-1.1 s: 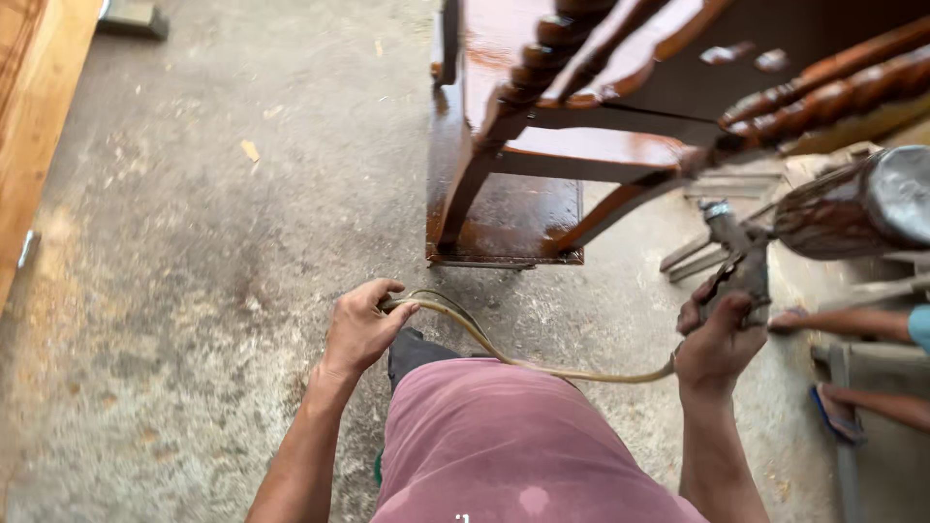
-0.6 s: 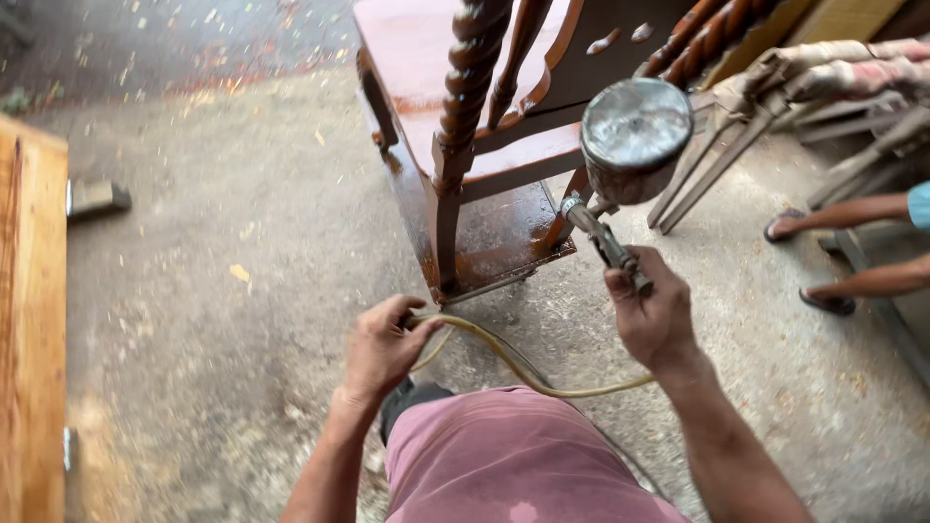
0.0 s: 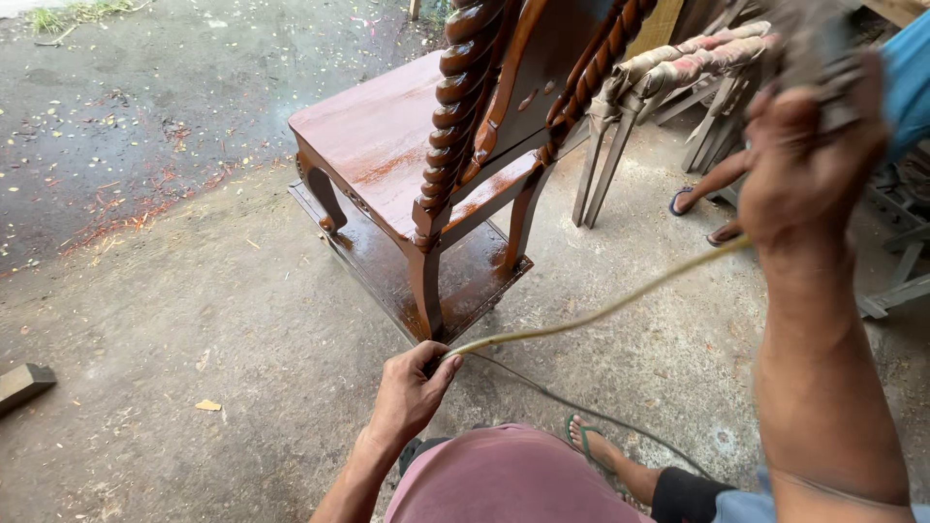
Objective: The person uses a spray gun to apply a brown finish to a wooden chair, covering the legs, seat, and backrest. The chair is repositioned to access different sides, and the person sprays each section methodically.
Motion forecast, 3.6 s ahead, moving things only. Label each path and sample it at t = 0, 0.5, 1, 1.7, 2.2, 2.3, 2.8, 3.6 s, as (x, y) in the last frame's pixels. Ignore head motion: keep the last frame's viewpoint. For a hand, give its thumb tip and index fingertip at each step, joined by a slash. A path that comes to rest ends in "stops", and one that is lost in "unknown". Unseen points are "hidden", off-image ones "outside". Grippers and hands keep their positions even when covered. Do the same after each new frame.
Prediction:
metal spray gun with paint cup: (814, 51) (771, 27) outside outside outside outside (854, 382) (683, 177)
yellowish air hose: (596, 315) (623, 339) (658, 281) (678, 286) (595, 419) (607, 460) outside (463, 356)
left hand: (457, 360)/(453, 358) (472, 352)/(463, 348) (458, 345)/(453, 342) (466, 341)/(460, 337) (654, 215)/(636, 153) (711, 130)/(677, 47) (686, 214)/(684, 165) (453, 331)/(448, 300)
right hand: (793, 119)/(768, 104) (744, 107)/(747, 116) outside outside (876, 209)/(809, 218) (873, 275)/(814, 255) (837, 476)/(788, 453) (591, 238)/(576, 242)

